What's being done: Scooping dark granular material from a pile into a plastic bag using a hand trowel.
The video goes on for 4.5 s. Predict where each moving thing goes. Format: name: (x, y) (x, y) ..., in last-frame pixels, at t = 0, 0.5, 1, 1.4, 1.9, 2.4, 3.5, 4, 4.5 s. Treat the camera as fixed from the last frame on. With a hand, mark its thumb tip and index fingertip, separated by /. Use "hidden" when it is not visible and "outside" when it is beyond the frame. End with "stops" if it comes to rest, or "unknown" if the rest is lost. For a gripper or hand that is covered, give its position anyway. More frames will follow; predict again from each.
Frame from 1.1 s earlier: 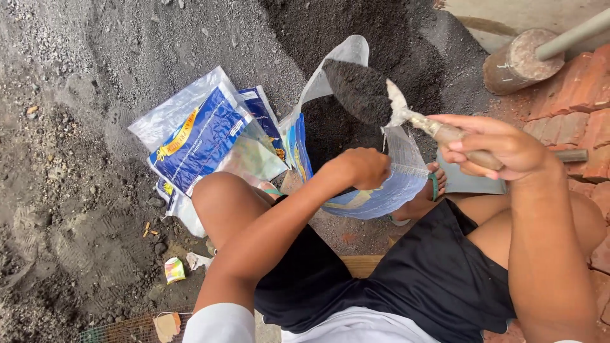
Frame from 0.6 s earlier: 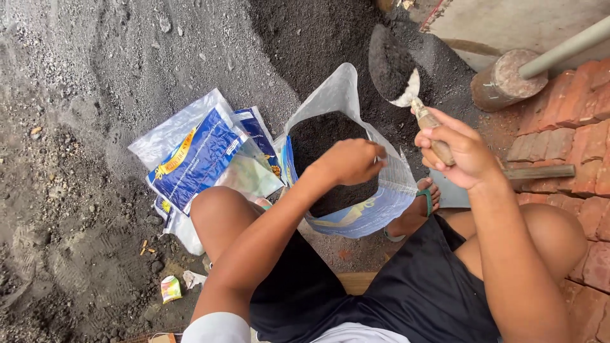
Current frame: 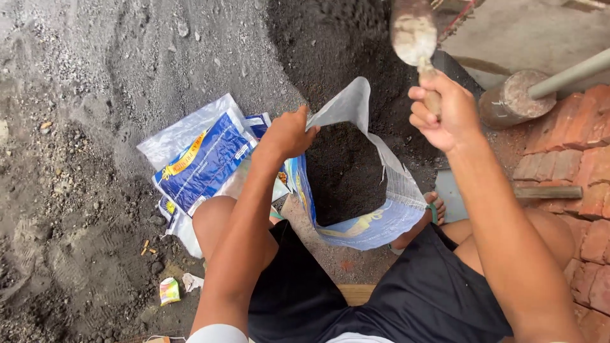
hand trowel with wooden handle: (420, 52) (416, 122) (378, 164) (378, 168) (371, 193) (358, 192) (357, 176) (399, 147) (422, 112)
left hand: (313, 129)/(305, 116) (306, 115)/(296, 129) (366, 128)/(388, 112) (383, 142)/(389, 140) (390, 127)/(398, 116) (300, 123)/(294, 131) (325, 160)/(318, 167) (393, 196)/(377, 183) (397, 166)/(393, 159)
right hand: (418, 84)/(421, 79) (448, 174)/(430, 154) (395, 194)/(384, 169) (376, 202)/(379, 173) (363, 221)/(369, 205) (352, 211)/(357, 206) (377, 211)/(370, 186) (444, 182)/(420, 152) (438, 148)/(436, 120)

